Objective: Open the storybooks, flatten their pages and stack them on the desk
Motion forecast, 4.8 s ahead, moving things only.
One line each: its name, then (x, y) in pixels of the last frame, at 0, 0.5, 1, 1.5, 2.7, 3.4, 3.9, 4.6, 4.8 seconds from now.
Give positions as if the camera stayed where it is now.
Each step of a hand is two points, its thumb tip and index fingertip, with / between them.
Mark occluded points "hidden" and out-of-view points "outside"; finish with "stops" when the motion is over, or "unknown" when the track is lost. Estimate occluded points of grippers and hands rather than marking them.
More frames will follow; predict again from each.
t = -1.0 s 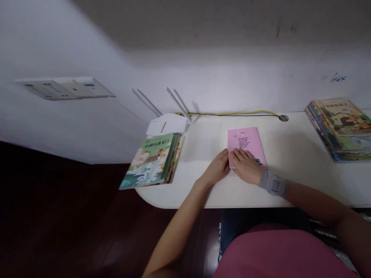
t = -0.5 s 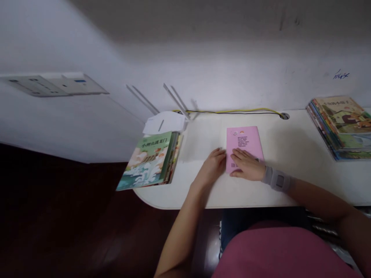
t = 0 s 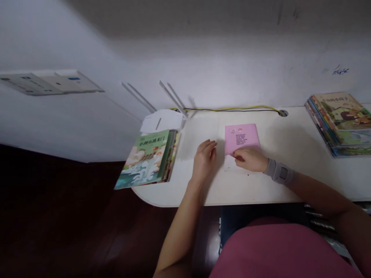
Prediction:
pink storybook: (243, 147) (258, 146) (255, 146) (255, 146) (257, 152) (260, 152) (262, 152) (260, 149) (261, 148)
clear plastic book cover: (243, 148) (243, 148) (250, 147) (250, 148) (254, 152) (256, 152) stops
left hand: (214, 148)/(218, 144) (281, 163)/(285, 143) (280, 165)/(285, 155) (285, 173)/(284, 156) (293, 186)/(289, 163) unknown
right hand: (237, 160)/(237, 163) (288, 154)/(284, 154) (292, 172)/(290, 155) (294, 170)/(293, 152) (293, 170)/(296, 150) (293, 170)/(296, 149) (294, 169)/(296, 149) (293, 166)/(292, 148) unknown

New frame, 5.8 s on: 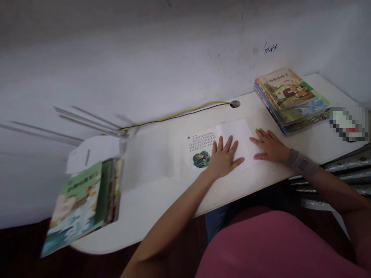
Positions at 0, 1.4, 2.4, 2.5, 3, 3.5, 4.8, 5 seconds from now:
pink storybook: (219, 149) (223, 147) (225, 150) (225, 149) (228, 148) (228, 149) (231, 148) (232, 147)
left hand: (242, 161)/(236, 143) (248, 157)/(242, 140) (205, 167)/(194, 153) (205, 168)/(195, 153) (207, 170)/(196, 156) (206, 169)/(197, 156) (196, 156)/(198, 158) (198, 153)/(199, 158)
right hand: (253, 158)/(250, 138) (254, 158)/(250, 139) (218, 179)/(214, 159) (218, 179)/(214, 159) (225, 177)/(219, 158) (225, 176)/(219, 157) (223, 177)/(220, 155) (223, 179)/(219, 154)

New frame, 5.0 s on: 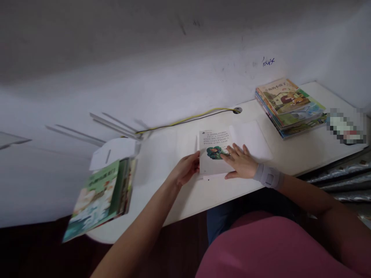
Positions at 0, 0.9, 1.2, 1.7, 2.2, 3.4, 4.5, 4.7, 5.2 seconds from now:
pink storybook: (233, 148) (232, 147) (233, 147) (235, 145) hidden (244, 140) (232, 146) (235, 144) (237, 145)
left hand: (202, 152)/(202, 157) (210, 162)/(195, 146) (212, 164)/(212, 152) (217, 168)/(213, 158) (216, 171)/(207, 159) (244, 166)/(229, 148) (212, 158)/(203, 150) (212, 157)/(203, 150) (217, 158)/(203, 150)
right hand: (224, 177)/(221, 154) (222, 171)/(221, 154) (227, 168)/(220, 156) (227, 162)/(223, 154) unknown

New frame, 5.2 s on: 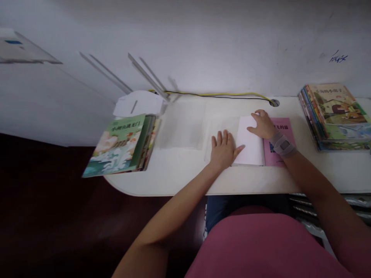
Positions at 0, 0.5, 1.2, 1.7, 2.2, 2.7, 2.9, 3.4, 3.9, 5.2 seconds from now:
right hand: (248, 128)/(249, 118) (248, 130)/(249, 121) (248, 130)/(250, 123) (250, 131)/(251, 124) (249, 129)/(249, 123) (245, 128)/(248, 120) (245, 140)/(250, 123) (244, 143)/(247, 125) (249, 144)/(252, 124) (240, 157)/(246, 134)

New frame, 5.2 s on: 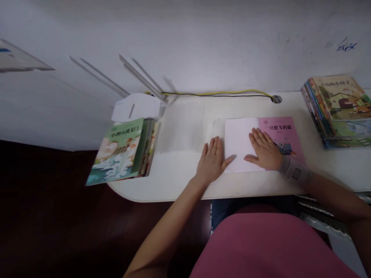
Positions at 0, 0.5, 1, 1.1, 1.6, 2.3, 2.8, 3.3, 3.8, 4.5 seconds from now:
pink storybook: (261, 144) (262, 145) (264, 146) (264, 146) (264, 146) (264, 146) (264, 146) (264, 146) (264, 146) (281, 137)
clear plastic book cover: (254, 145) (257, 146) (262, 147) (262, 147) (260, 147) (262, 147) (262, 147) (262, 147) (263, 148) (287, 140)
left hand: (232, 159)/(221, 139) (226, 155)/(214, 135) (230, 167)/(223, 148) (241, 172)/(229, 152) (248, 177)/(230, 154) (233, 163)/(223, 148) (229, 170)/(230, 162) (228, 170)/(226, 165) (229, 169)/(213, 157) (314, 173)/(307, 136)
right hand: (243, 158)/(248, 133) (244, 154)/(248, 138) (247, 147)/(248, 129) (248, 148)/(249, 130) (223, 159)/(217, 139) (221, 142)/(220, 128) (223, 131)/(223, 119) (224, 133)/(216, 129) (224, 143)/(224, 145) (310, 131)/(302, 131)

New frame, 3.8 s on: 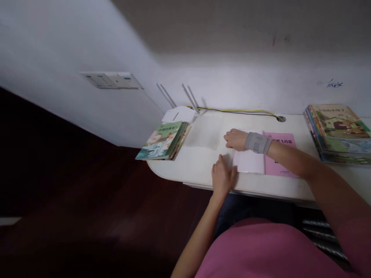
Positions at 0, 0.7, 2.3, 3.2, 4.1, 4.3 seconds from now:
pink storybook: (265, 153) (282, 149) hidden (340, 120) stops
clear plastic book cover: (264, 153) (284, 147) hidden (343, 120) (339, 119) (339, 119)
left hand: (233, 166)/(222, 154) (306, 177)/(301, 146) unknown
right hand: (232, 145)/(232, 148) (302, 141)/(297, 141) (294, 172)/(294, 160) (296, 171)/(293, 163) stops

